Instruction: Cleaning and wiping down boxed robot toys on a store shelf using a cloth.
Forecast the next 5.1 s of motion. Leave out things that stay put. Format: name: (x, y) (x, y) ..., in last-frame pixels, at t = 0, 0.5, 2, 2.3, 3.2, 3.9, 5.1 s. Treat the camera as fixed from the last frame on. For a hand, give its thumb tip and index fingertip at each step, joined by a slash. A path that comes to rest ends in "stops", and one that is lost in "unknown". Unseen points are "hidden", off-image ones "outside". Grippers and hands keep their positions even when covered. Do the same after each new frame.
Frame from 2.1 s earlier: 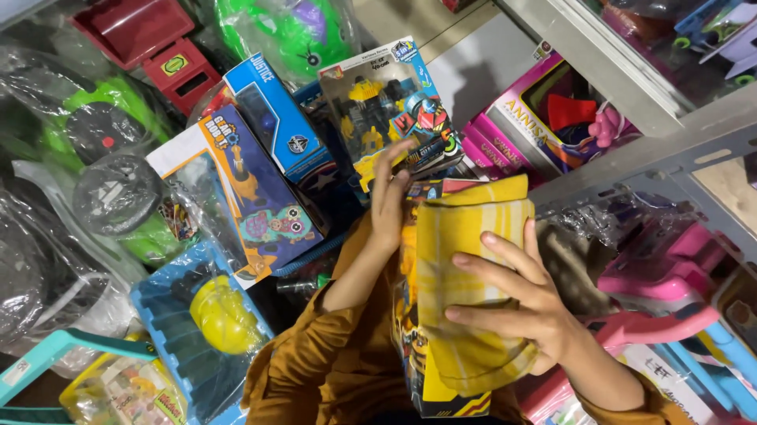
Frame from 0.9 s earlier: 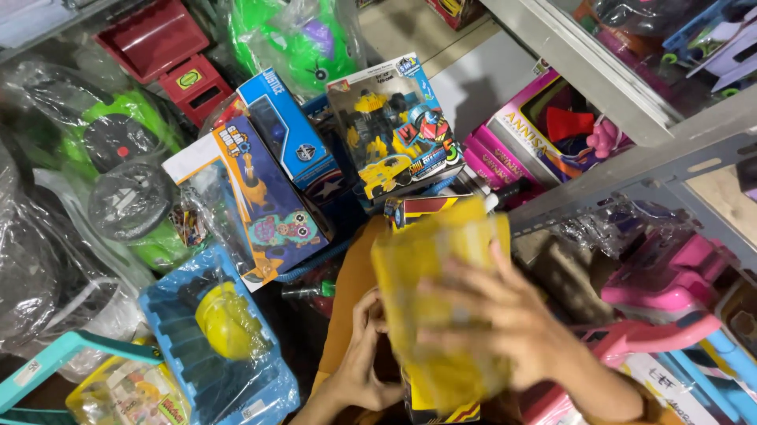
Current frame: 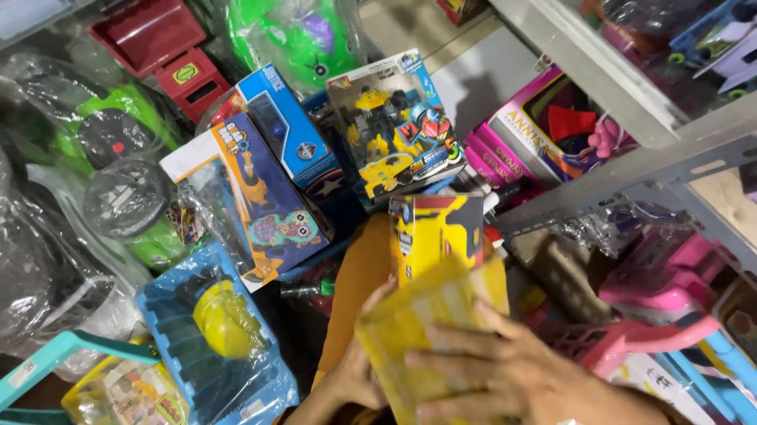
yellow plaid cloth: (438, 345) (457, 374) (447, 333) (460, 388) (443, 318) (454, 379) (440, 328)
left hand: (413, 380)/(397, 311) (410, 386)/(397, 339) (414, 390)/(401, 317) (416, 390)/(405, 335) (414, 387)/(403, 321) (412, 396)/(403, 338) (403, 393)/(399, 326)
right hand: (482, 401)/(428, 381) outside/(456, 415) (482, 381)/(437, 358) outside/(450, 417) (483, 364)/(431, 332) outside/(450, 418) (463, 382)/(419, 360)

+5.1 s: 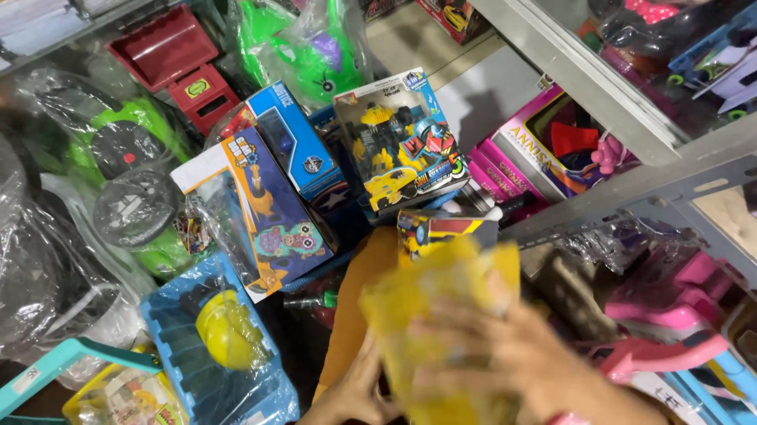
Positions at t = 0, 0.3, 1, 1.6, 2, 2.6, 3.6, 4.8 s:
yellow plaid cloth: (442, 336) (439, 372) (532, 257) (449, 287) (529, 285) (490, 253) (462, 221) (499, 319)
yellow and black robot toy box: (447, 323) (447, 318) (448, 325) (381, 320) (451, 311) (442, 301) (446, 292) (445, 299)
left hand: (404, 402)/(402, 334) (408, 405)/(407, 320) (412, 395)/(400, 344) (401, 387)/(326, 271) (396, 363)/(379, 261) (388, 343)/(377, 252) (390, 341)/(385, 260) (386, 339)/(380, 251)
right hand: (465, 392)/(421, 368) (491, 355)/(448, 311) (522, 294)/(523, 260) (453, 338)/(456, 279) (508, 333)/(519, 281) (467, 312)/(438, 266) (429, 291)/(389, 240) (479, 378)/(446, 336)

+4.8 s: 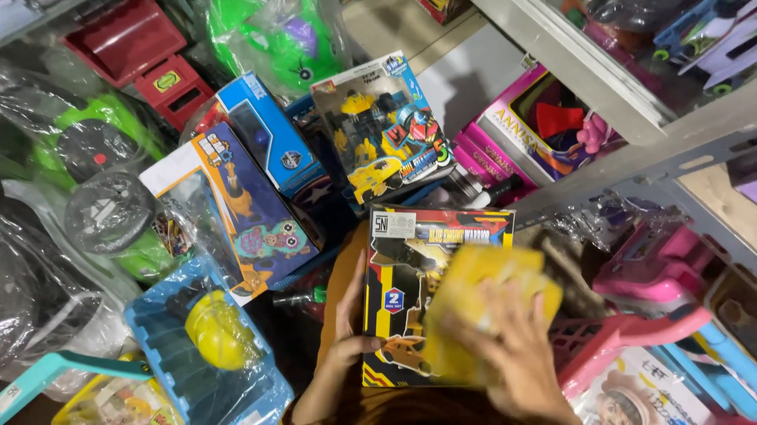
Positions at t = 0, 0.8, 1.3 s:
yellow plaid cloth: (490, 314) (446, 276) (443, 217)
left hand: (376, 344)/(366, 252) (372, 345)/(363, 253) (379, 349)/(377, 276)
right hand: (473, 375)/(438, 335) (437, 314)/(397, 269) (415, 288)/(367, 242)

